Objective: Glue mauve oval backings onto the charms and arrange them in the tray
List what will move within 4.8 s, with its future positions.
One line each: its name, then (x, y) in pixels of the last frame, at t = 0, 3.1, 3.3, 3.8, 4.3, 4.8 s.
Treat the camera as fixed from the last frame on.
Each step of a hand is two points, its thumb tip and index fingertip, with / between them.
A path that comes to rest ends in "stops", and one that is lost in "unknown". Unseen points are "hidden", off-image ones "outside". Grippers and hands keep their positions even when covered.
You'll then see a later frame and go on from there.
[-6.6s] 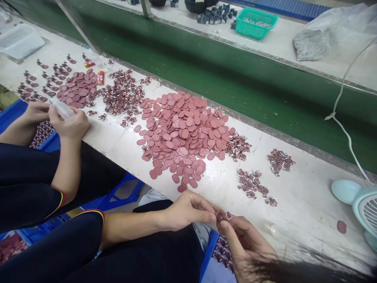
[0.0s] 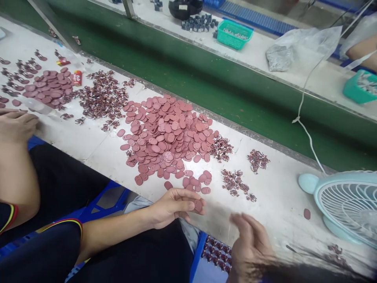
mauve oval backing: (199, 205) (209, 226) (214, 228) hidden hidden hidden
dark red metal charm: hidden (213, 224) (218, 226) (229, 258) (236, 275) (235, 272)
left hand: (198, 206)/(200, 200) (210, 233)/(204, 229) (213, 231)/(209, 224) (200, 178)/(201, 181) (202, 181)/(198, 173) (202, 178)/(196, 172)

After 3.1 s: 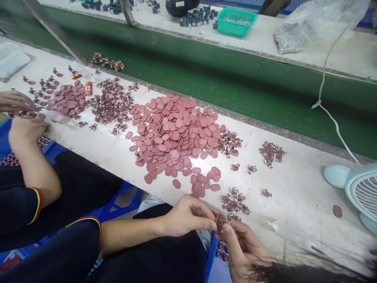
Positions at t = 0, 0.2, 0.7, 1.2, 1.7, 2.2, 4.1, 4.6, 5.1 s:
dark red metal charm: (224, 222) (230, 225) (247, 259) (256, 278) (254, 275) hidden hidden hidden hidden
mauve oval backing: hidden hidden hidden (202, 176) (203, 176) (214, 210) (219, 221) (216, 215) (207, 204)
left hand: (221, 232)/(215, 228) (225, 230)/(220, 222) (209, 175)/(210, 178) (210, 178)/(206, 170) (210, 175)/(204, 169) (211, 213)/(215, 203) (216, 224)/(227, 216) (214, 217)/(221, 210) (207, 208)/(211, 199)

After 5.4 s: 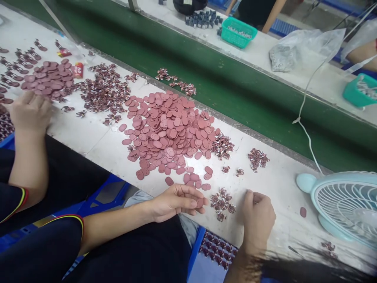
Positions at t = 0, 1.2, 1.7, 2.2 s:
mauve oval backing: (199, 203) (210, 213) (212, 215) (214, 217)
left hand: (201, 207)/(203, 199) (207, 221)/(210, 208) (212, 220)/(203, 220) (215, 226)/(207, 222)

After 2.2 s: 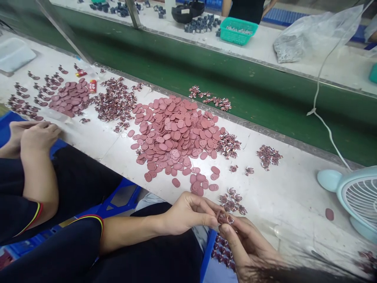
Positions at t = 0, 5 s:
bunch of dark red charms: (210, 98) (284, 142)

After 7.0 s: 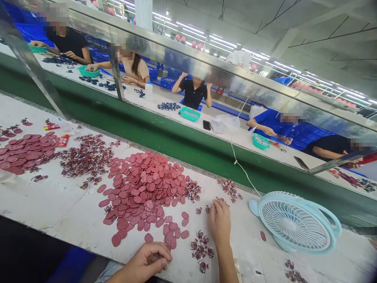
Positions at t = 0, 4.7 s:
left hand: (169, 263)/(169, 263) (188, 250)/(192, 249)
right hand: (209, 205)/(210, 202) (214, 229)/(215, 227)

